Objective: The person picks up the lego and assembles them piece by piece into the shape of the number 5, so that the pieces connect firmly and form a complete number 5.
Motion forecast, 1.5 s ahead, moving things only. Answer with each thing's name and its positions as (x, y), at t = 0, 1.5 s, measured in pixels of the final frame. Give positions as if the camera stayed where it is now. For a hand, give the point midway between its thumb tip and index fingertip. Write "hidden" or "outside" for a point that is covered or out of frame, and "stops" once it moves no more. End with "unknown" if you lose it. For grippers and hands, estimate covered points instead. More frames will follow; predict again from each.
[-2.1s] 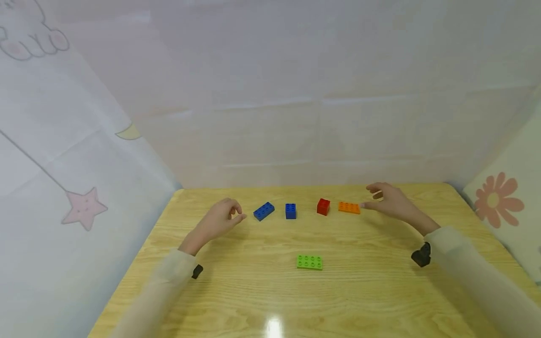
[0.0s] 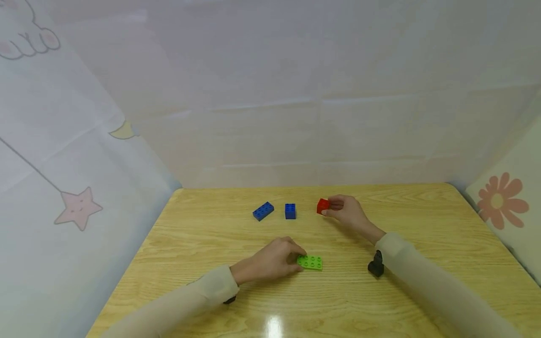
lime green flat lego plate: (310, 262) (311, 250)
left hand: (299, 262) (300, 250)

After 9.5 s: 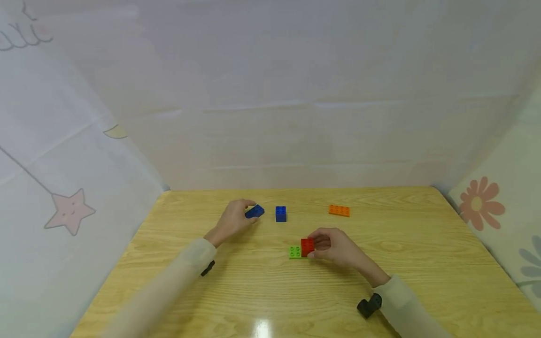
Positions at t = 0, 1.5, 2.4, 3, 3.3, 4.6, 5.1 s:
long blue lego brick: (254, 212) (255, 214) (267, 220) (284, 226) (290, 230) (304, 241) (303, 241)
left hand: (251, 212) (251, 216) (260, 221) (277, 227) (282, 230) (297, 243) (295, 243)

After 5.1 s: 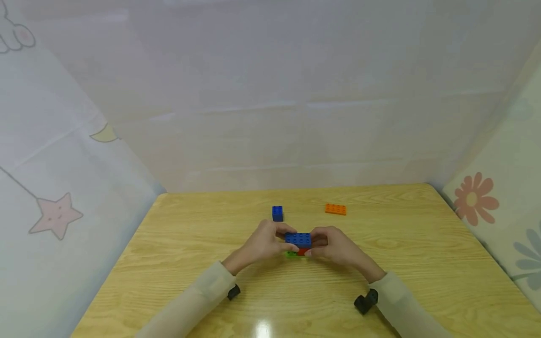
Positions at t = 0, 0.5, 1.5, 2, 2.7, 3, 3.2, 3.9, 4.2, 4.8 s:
left hand: (291, 242) (291, 242) (292, 241) (291, 241) (292, 241) (292, 241) (293, 241) (292, 240) (289, 229) (272, 213)

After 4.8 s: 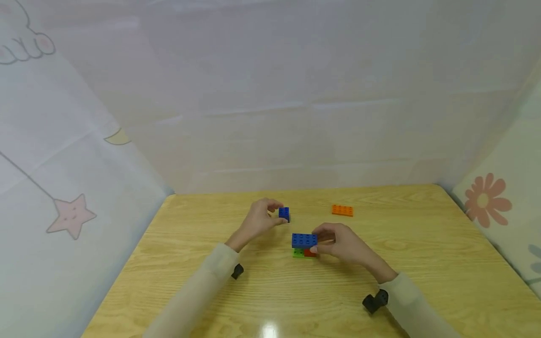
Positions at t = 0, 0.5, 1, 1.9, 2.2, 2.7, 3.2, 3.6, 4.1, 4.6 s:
blue square lego brick: (284, 214) (284, 214) (284, 214) (280, 212) (281, 213) (287, 217) (291, 226) (293, 232) (296, 235) (297, 236)
left hand: (279, 214) (277, 212) (278, 216) (273, 213) (275, 215) (280, 218) (283, 228) (287, 233) (290, 236) (291, 236)

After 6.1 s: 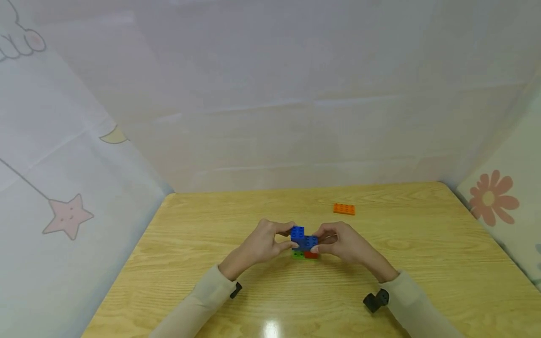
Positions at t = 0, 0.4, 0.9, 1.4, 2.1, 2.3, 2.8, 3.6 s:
right hand: (305, 245) (305, 244) (305, 245) (305, 246) (319, 219) (324, 215) (334, 207) (340, 208)

